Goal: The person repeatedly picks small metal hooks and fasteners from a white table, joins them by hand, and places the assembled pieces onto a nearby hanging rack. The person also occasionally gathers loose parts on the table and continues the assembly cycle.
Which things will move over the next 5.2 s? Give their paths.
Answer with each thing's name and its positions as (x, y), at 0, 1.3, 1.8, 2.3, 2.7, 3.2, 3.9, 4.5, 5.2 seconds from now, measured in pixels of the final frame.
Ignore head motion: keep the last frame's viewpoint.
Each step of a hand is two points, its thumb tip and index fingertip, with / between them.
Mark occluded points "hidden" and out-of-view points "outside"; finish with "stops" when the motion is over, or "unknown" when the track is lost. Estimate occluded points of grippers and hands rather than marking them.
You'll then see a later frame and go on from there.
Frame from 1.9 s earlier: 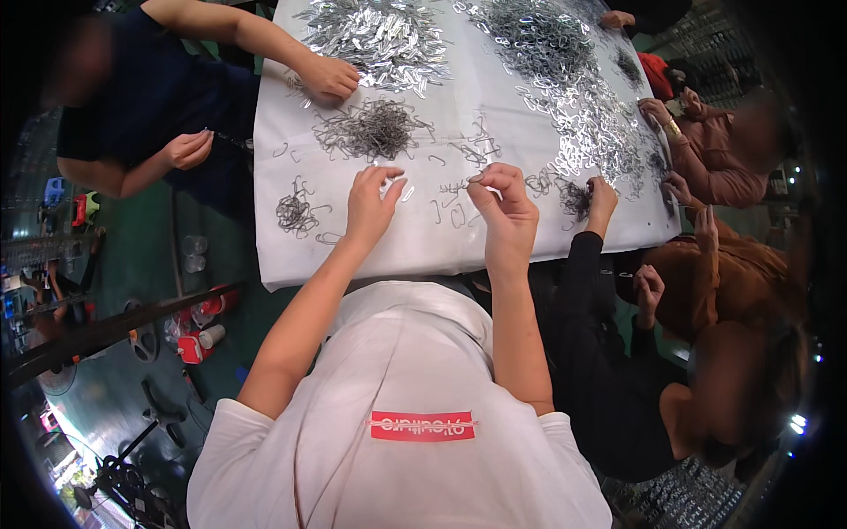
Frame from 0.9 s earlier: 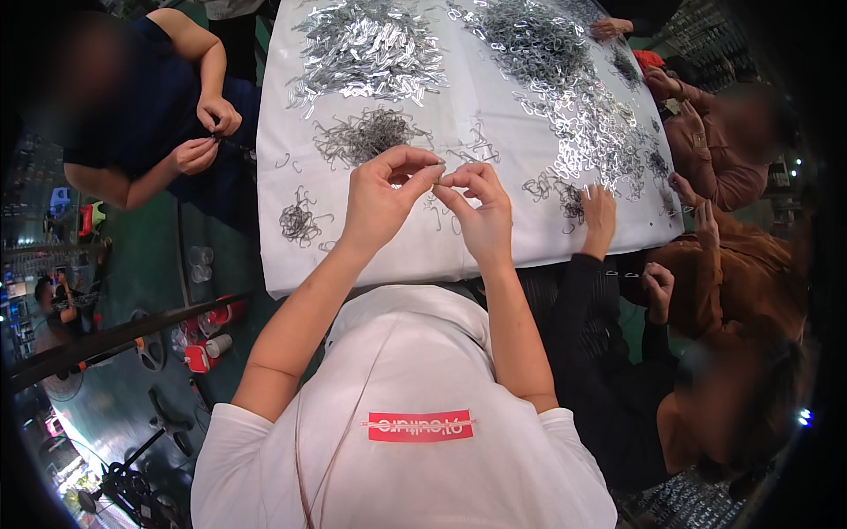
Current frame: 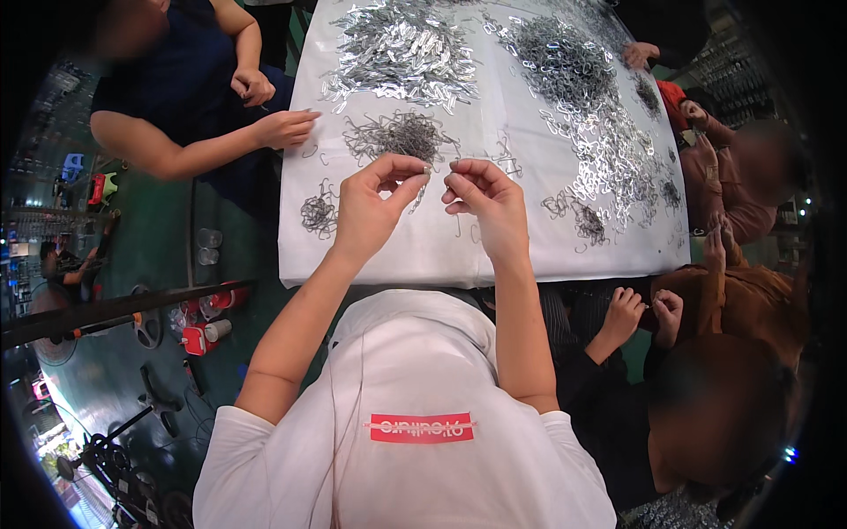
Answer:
chain of metal hooks and plates: (422, 189) (507, 186) (484, 307) (413, 348) (406, 328) (398, 319) (400, 309) (417, 315) (417, 321)
flat silver metal plate: hidden hidden (396, 198) (416, 229) (407, 316) hidden hidden hidden hidden
left hand: (423, 178)/(424, 170) (422, 208)/(422, 183) (397, 204)/(393, 199) (413, 238)/(414, 228) (403, 318)/(405, 310) (394, 325)/(394, 319) (397, 326)/(397, 318) (405, 331)/(407, 324) (407, 338)/(406, 331)
right hand: (458, 175)/(452, 175) (518, 188)/(525, 182) (494, 311)/(503, 308) (416, 352)/(420, 348) (408, 333)/(412, 328) (421, 318)/(421, 307) (454, 206)/(463, 184) (464, 165)/(471, 165) (461, 184)/(466, 184)

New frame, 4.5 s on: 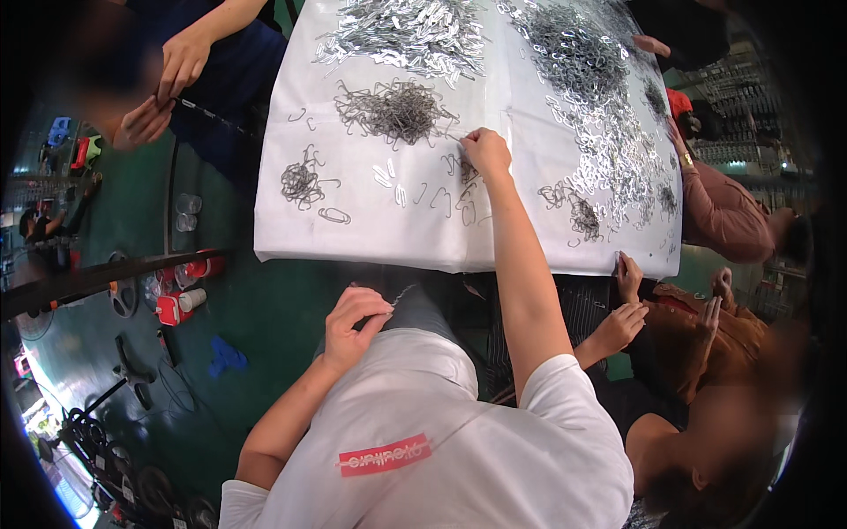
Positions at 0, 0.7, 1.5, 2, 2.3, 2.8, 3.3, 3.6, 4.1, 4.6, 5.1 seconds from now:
chain of metal hooks and plates: (398, 299) (399, 305) (395, 314) (408, 313) (414, 311) (428, 296) (415, 300) (407, 303) (401, 302) (394, 293) (391, 296)
wire hook: hidden hidden (438, 241) (416, 307) hidden hidden hidden hidden hidden hidden hidden
flat silver metal plate: hidden hidden hidden hidden hidden hidden hidden hidden (402, 224) (399, 284) hidden
left hand: (385, 315)/(387, 308) (387, 323)/(386, 316) (391, 316)/(392, 310) (396, 316)/(403, 307) (393, 272)/(395, 259) (400, 191)/(386, 185) (389, 196)/(392, 192) (385, 192)/(389, 186) (398, 231)/(397, 223) (389, 290)/(393, 280) (386, 301)/(388, 294)
right hand: (460, 142)/(467, 144) (455, 162)/(460, 163) (437, 246)/(432, 247) (416, 314)/(418, 311) (421, 318)/(427, 319) (426, 309)/(429, 308) (420, 308)/(422, 307) (412, 305)/(416, 303) (406, 302)/(410, 300) (396, 294)/(400, 290) (429, 193)/(428, 187)

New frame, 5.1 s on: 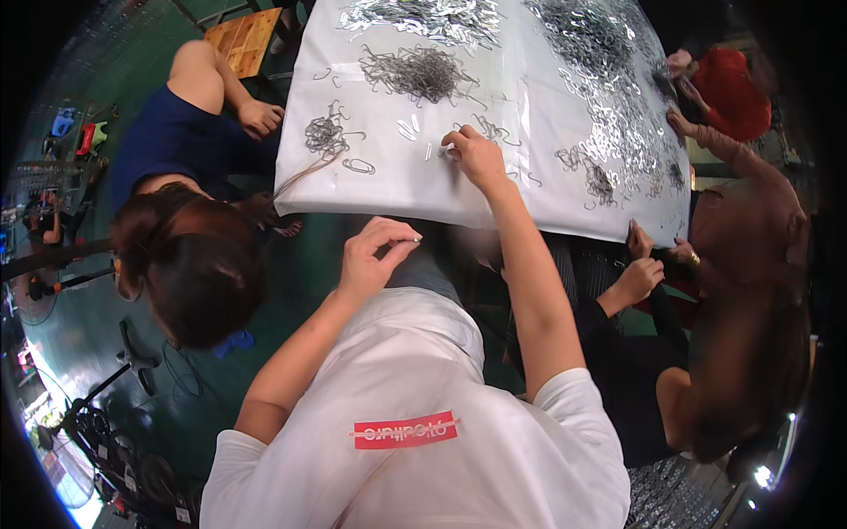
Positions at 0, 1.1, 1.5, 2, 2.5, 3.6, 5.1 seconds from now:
chain of metal hooks and plates: (418, 239) (435, 247) (438, 240) (447, 239) (444, 237) (437, 230) (431, 248)
wire hook: (443, 149) (444, 243) hidden hidden hidden hidden hidden
flat silver metal plate: hidden (430, 153) (430, 153) (433, 155) (453, 226) hidden hidden
left hand: (412, 245)/(415, 236) (424, 250)/(431, 239) (428, 243)/(432, 224) (432, 158)/(426, 152) (446, 224)/(444, 216) (433, 250)/(434, 239) (426, 257)/(428, 247)
right hand: (450, 151)/(449, 146) (446, 245)/(446, 241) (449, 247)/(453, 245) (449, 246)/(451, 245) (447, 240)/(450, 238) (475, 126)/(480, 127) (466, 176)/(462, 174)

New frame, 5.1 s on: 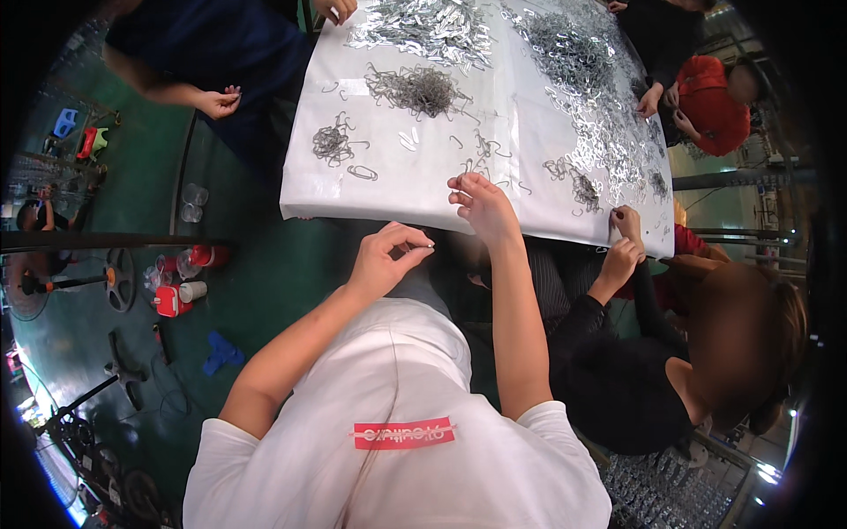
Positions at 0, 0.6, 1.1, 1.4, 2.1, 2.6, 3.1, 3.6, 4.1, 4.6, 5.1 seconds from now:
chain of metal hooks and plates: (431, 245) (440, 242) (450, 240) (457, 237) (441, 232) (432, 230) (433, 223) (431, 220) (431, 222) (427, 221) (428, 229)
wire hook: (462, 179) (449, 244) hidden hidden hidden hidden hidden hidden hidden hidden hidden
flat silver metal plate: hidden hidden hidden (403, 137) (414, 164) (410, 180) (441, 206) hidden hidden hidden hidden
left hand: (427, 253)/(429, 244) (429, 247)/(436, 237) (418, 198)/(421, 185) (401, 140)/(402, 134) (411, 168)/(406, 166) (411, 184)/(402, 182) (438, 206)/(441, 204) (429, 223)/(434, 215) (423, 236)/(429, 226) stops
right hand: (463, 180)/(459, 179) (452, 244)/(452, 244) (452, 249)/(461, 246) (459, 251)/(465, 248) (440, 240)/(443, 234) (436, 234)/(440, 228) (433, 231)/(436, 226) (434, 234)/(437, 226) (459, 169)/(460, 162) (486, 161)/(489, 165) (472, 155)/(469, 163)

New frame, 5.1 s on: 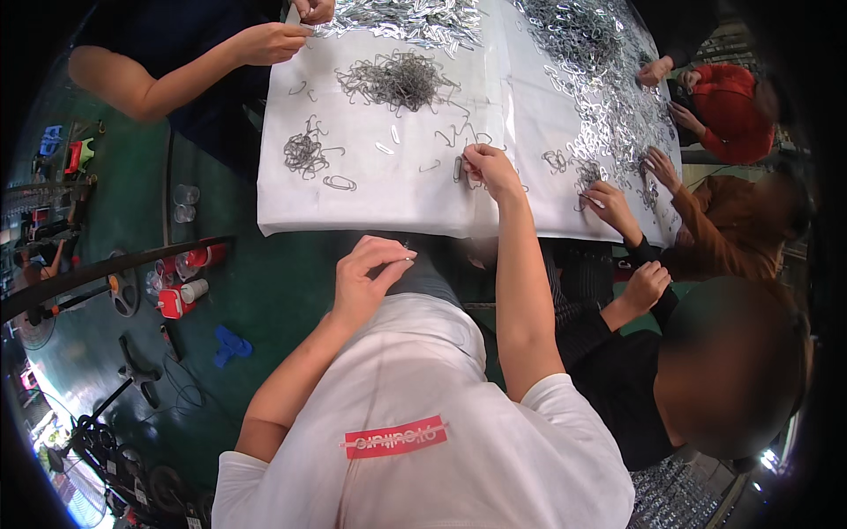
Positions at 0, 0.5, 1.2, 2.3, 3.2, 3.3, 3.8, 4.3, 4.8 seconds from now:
chain of metal hooks and plates: (410, 250) (412, 269) (411, 262) (422, 266) (428, 257) (426, 255) (422, 247) (421, 251) (417, 256)
wire hook: hidden (468, 175) hidden (426, 265) hidden hidden hidden hidden hidden
flat silver metal plate: (384, 148) (384, 148) (384, 148) (384, 148) (385, 149) (385, 152) (426, 224) hidden hidden
left hand: (405, 265)/(410, 255) (406, 275)/(408, 267) (406, 270)/(409, 260) (413, 270)/(421, 258) (382, 149)/(384, 139) (382, 154)/(382, 145) (423, 231)/(422, 222) (415, 258)/(417, 248) (410, 262)/(414, 253)
right hand: (462, 148)/(460, 156) (467, 174)/(465, 175) (452, 197)/(455, 179) (432, 267)/(429, 267) (432, 267)/(437, 264) (430, 264)/(436, 261) (422, 256)/(427, 252) (441, 225)/(442, 218) (431, 168)/(435, 163)

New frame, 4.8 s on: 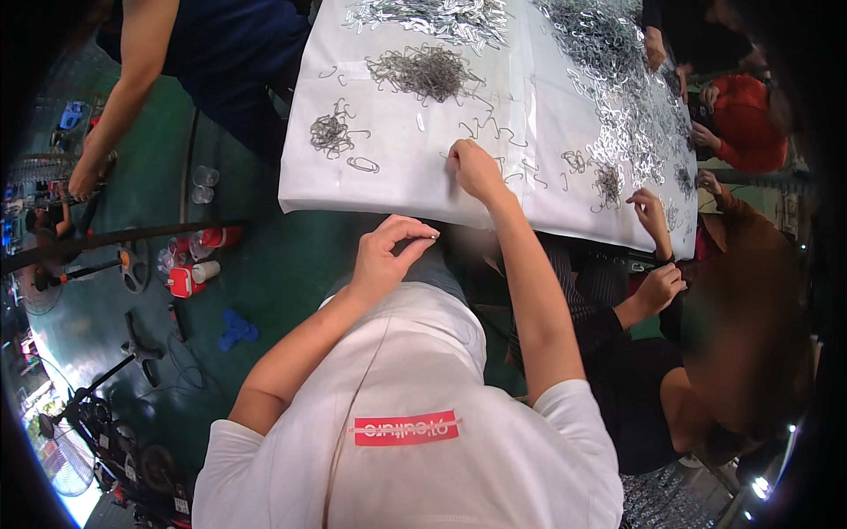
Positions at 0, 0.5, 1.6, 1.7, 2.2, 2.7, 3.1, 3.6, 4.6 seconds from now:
chain of metal hooks and plates: (435, 237) (444, 231) (441, 222) (439, 223) (436, 217) (430, 215) (422, 218) (411, 217) (403, 218)
wire hook: (449, 157) (450, 231) hidden hidden hidden hidden hidden hidden hidden
flat silver metal plate: (421, 122) (421, 122) (420, 105) (417, 117) (437, 172) (435, 202) hidden hidden hidden
left hand: (428, 243)/(433, 233) (431, 237)/(437, 226) (407, 124)/(410, 117) (411, 125)/(411, 119) (431, 176)/(435, 170) (429, 203)/(432, 196) (414, 225)/(413, 217) (403, 239)/(401, 229) (395, 236)/(393, 227)
right hand: (454, 159)/(457, 154) (453, 230)/(451, 228) (444, 230)/(448, 229) (443, 227)/(447, 228) (437, 220)/(442, 218) (432, 217)/(436, 216) (465, 185)/(482, 170) (446, 35)/(445, 3) (496, 4)/outside

